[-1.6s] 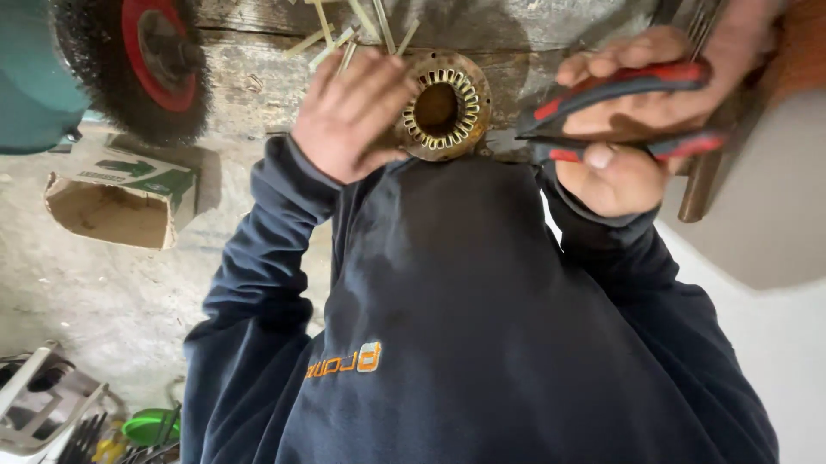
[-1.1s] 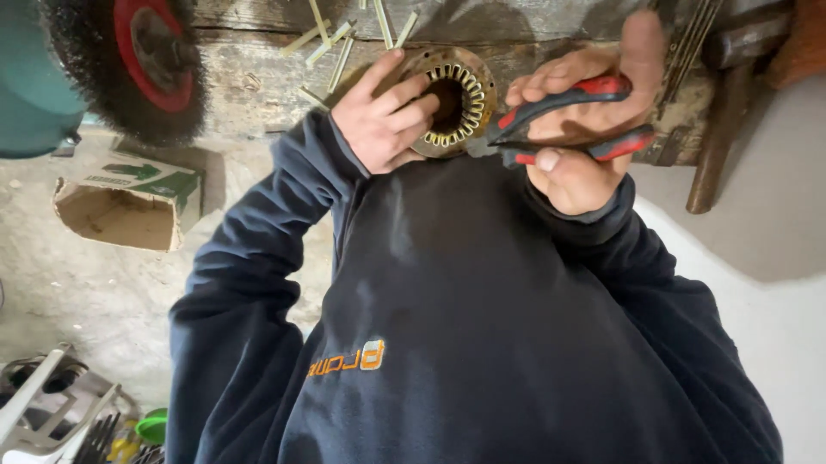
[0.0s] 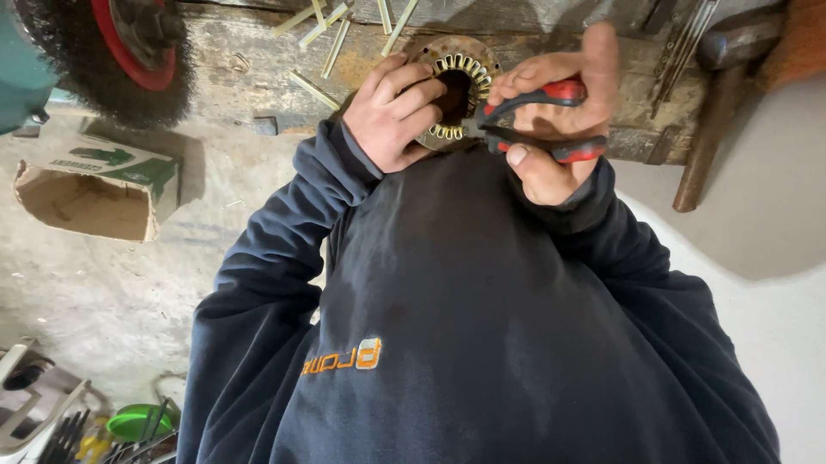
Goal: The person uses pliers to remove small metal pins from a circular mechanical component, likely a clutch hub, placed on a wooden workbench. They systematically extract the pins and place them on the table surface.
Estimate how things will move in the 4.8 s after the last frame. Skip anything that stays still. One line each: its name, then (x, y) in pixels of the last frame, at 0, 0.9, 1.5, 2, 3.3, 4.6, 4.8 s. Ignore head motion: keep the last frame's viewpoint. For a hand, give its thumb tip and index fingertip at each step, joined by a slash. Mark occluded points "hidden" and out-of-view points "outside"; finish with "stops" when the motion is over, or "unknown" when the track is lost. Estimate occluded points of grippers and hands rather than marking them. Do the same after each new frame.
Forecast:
red and black pliers: (523, 125) (510, 139) (622, 165) (527, 121) (592, 188) (505, 137) (506, 134)
thin pale pin: hidden hidden (475, 152) (312, 62) stops
left hand: (430, 145)/(437, 112) (433, 134)/(446, 116) (469, 166)/(485, 130) (421, 140)/(436, 87) (432, 158)/(458, 115) (422, 161)/(454, 114) (424, 161)/(455, 117)
right hand: (514, 143)/(606, 23) (482, 152)/(486, 121) (620, 196)/(681, 134) (508, 153)/(627, 20) (556, 204)/(711, 142) (484, 149)/(596, 55) (487, 150)/(597, 53)

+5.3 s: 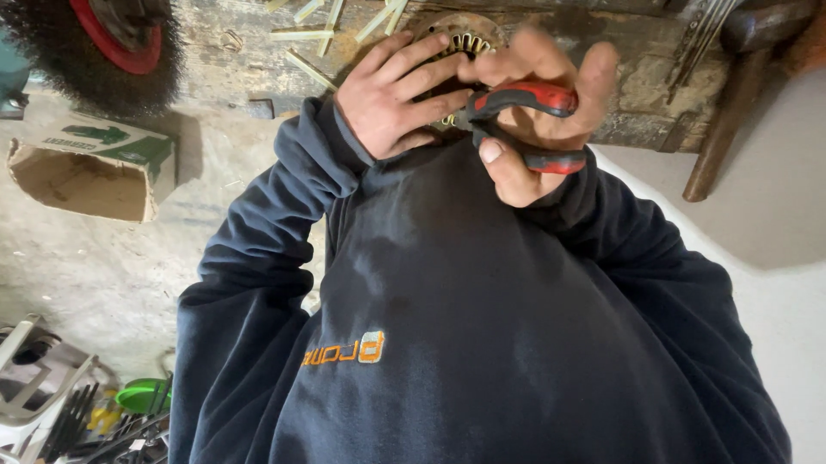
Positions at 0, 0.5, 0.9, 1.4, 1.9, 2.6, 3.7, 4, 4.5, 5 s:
red and black pliers: (514, 124) (583, 225) (638, 184) (612, 138) (593, 142) (540, 122) (530, 171) (515, 174) (643, 270) (614, 183)
thin pale pin: hidden hidden hidden hidden hidden hidden hidden hidden (512, 159) (469, 154)
left hand: (429, 144)/(463, 95) (435, 143)/(473, 95) (431, 137)/(450, 129) (417, 117)/(434, 99) (422, 131)/(439, 100) (436, 130)/(467, 90) (440, 121)/(468, 102) (442, 120)/(459, 106) (439, 113)/(471, 98) (459, 170)/(458, 151)
right hand: (492, 137)/(616, 54) (546, 226)/(716, 239) (636, 216)/(808, 186) (597, 151)/(670, 82) (573, 145)/(736, 77) (512, 136)/(634, 85) (497, 181)/(571, 187) (473, 162)/(485, 136) (601, 279)/(650, 257) (601, 222)/(629, 168)

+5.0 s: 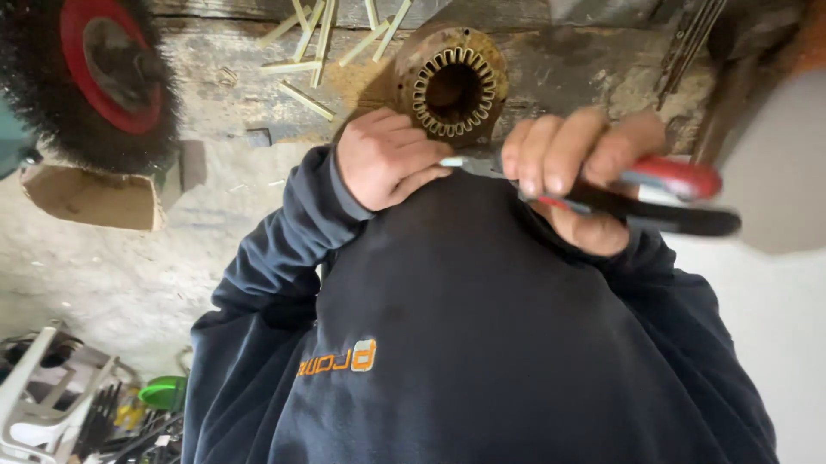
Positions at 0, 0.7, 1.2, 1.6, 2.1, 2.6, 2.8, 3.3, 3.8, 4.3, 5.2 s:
red and black pliers: (587, 187) (545, 124) (532, 135) (650, 225) (598, 122) (556, 121) (546, 118) (541, 131) (542, 156) (637, 257) (543, 129)
round slotted metal hub: (452, 88) (454, 85) (453, 85) (451, 80) (461, 74) (465, 73) (465, 73) (463, 75) (465, 79) (474, 89) (463, 79)
thin pale pin: hidden hidden hidden (500, 133) (447, 128) hidden hidden hidden hidden hidden hidden
left hand: (447, 174)/(445, 156) (418, 157)/(454, 91) (427, 151)/(437, 119) (431, 151)/(432, 115) (442, 124)/(445, 104) (429, 148)/(451, 88) (428, 147)/(457, 95) (435, 143)/(459, 103) (438, 130)/(459, 108) (450, 143)/(475, 111) (420, 150)/(447, 93)
right hand: (577, 226)/(601, 171) (523, 140)/(632, 18) (501, 144)/(592, 39) (631, 261)/(694, 234) (584, 139)/(704, 44) (528, 136)/(665, 34) (524, 135)/(652, 42) (519, 142)/(628, 56) (505, 168)/(576, 124) (599, 267)/(730, 283) (521, 145)/(671, 65)

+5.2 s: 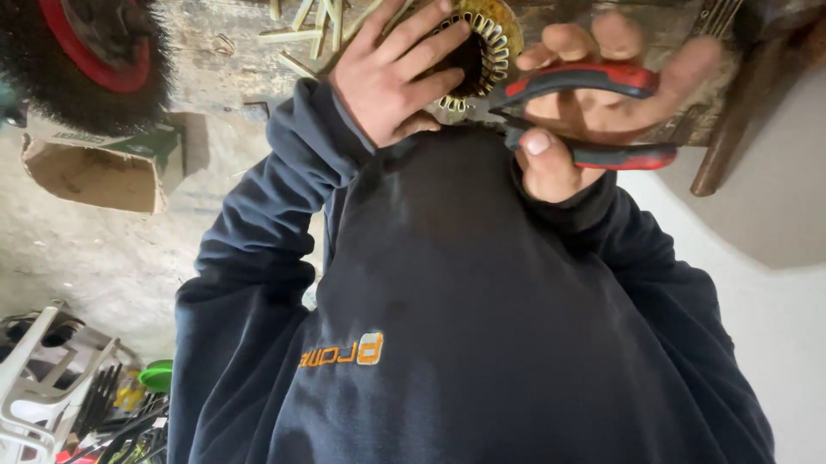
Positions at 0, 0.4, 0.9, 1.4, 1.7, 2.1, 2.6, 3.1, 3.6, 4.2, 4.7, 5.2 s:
red and black pliers: (552, 119) (540, 125) (529, 156) (682, 210) (673, 98) (625, 54) (546, 95) (530, 120) (541, 200) (693, 164) (561, 110) (518, 145)
thin pale pin: hidden hidden hidden (528, 119) (479, 93) (380, 35) hidden hidden hidden hidden hidden hidden
left hand: (420, 134)/(452, 74) (429, 132)/(453, 93) (441, 104)/(447, 94) (426, 104)/(441, 83) (443, 141)/(455, 62) (364, 47)/(368, 28) (398, 103)/(436, 72) (429, 126)/(440, 84) (435, 112)/(449, 94) (489, 159)/(502, 101) (422, 124)/(436, 45) (437, 130)/(453, 87)
right hand: (528, 135)/(699, 54) (510, 138)/(682, 64) (483, 165)/(521, 133) (658, 244)/(782, 240) (739, 131)/(780, 90) (640, 85)/outside (524, 107)/outside (504, 121)/(612, 3) (511, 163)/(530, 153) (725, 204)/outside (533, 133)/outside (489, 149)/(564, 98)

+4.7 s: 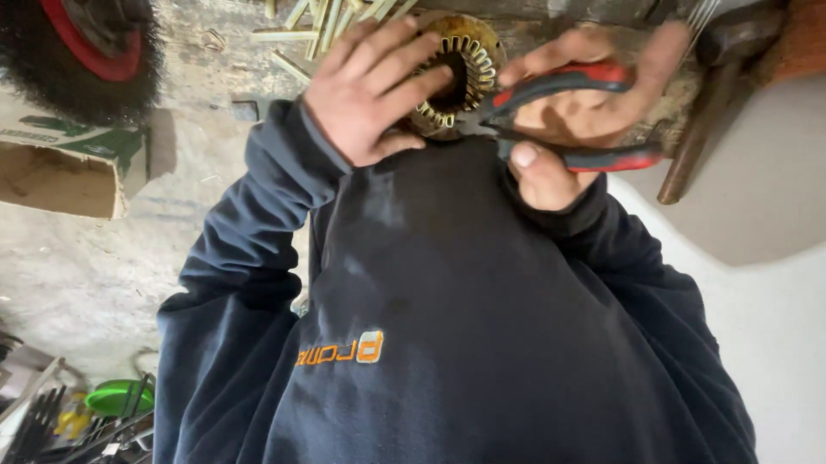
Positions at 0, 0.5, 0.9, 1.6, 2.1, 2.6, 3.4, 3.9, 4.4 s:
red and black pliers: (549, 122) (515, 148) (648, 197) (521, 139) (510, 152) (604, 222) (531, 159) (582, 156) (573, 143)
round slotted metal hub: (456, 76) (455, 75) (448, 77) (454, 82) (453, 82) (450, 73) (453, 80) (438, 72) (438, 72)
left hand: (415, 136)/(433, 63) (427, 144)/(444, 104) (459, 160)/(478, 74) (409, 154)/(444, 97) (418, 151)/(451, 109) (436, 158)/(466, 114) (426, 126)/(450, 78) (490, 202)/(487, 157) (480, 177)/(480, 134)
right hand: (524, 142)/(674, 26) (485, 155)/(560, 104) (708, 258)/(809, 223) (498, 159)/(635, 57) (493, 168)/(625, 83) (631, 283)/(682, 248) (528, 176)/(672, 108) (551, 172)/(710, 101) (597, 208)/(630, 99)

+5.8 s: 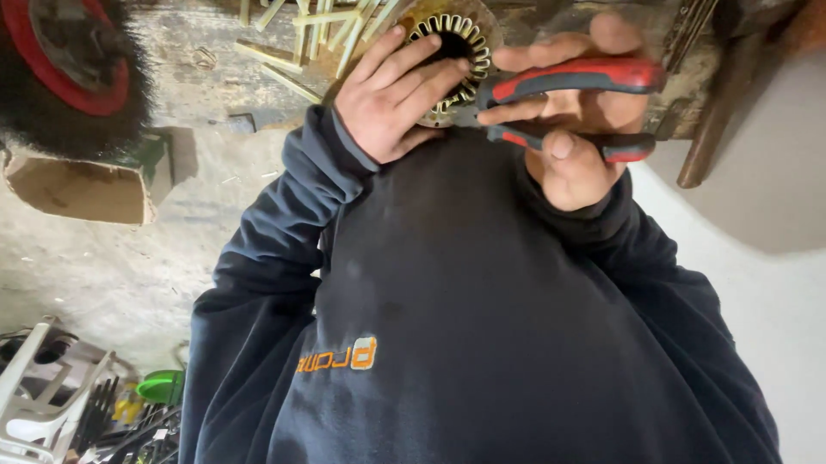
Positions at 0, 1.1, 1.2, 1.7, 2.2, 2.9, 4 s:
red and black pliers: (549, 111) (537, 118) (526, 129) (531, 148) (623, 190) (565, 111) (512, 133)
left hand: (432, 130)/(449, 65) (427, 121)/(454, 88) (430, 125)/(455, 90) (432, 116)/(459, 89) (456, 171)/(464, 102) (355, 79)/(362, 27) (419, 149)/(438, 101)
right hand: (552, 129)/(609, 15) (539, 114)/(571, 54) (514, 124)/(543, 82) (496, 160)/(507, 139) (705, 237)/(745, 198) (555, 147)/(744, 8) (509, 160)/(635, 44)

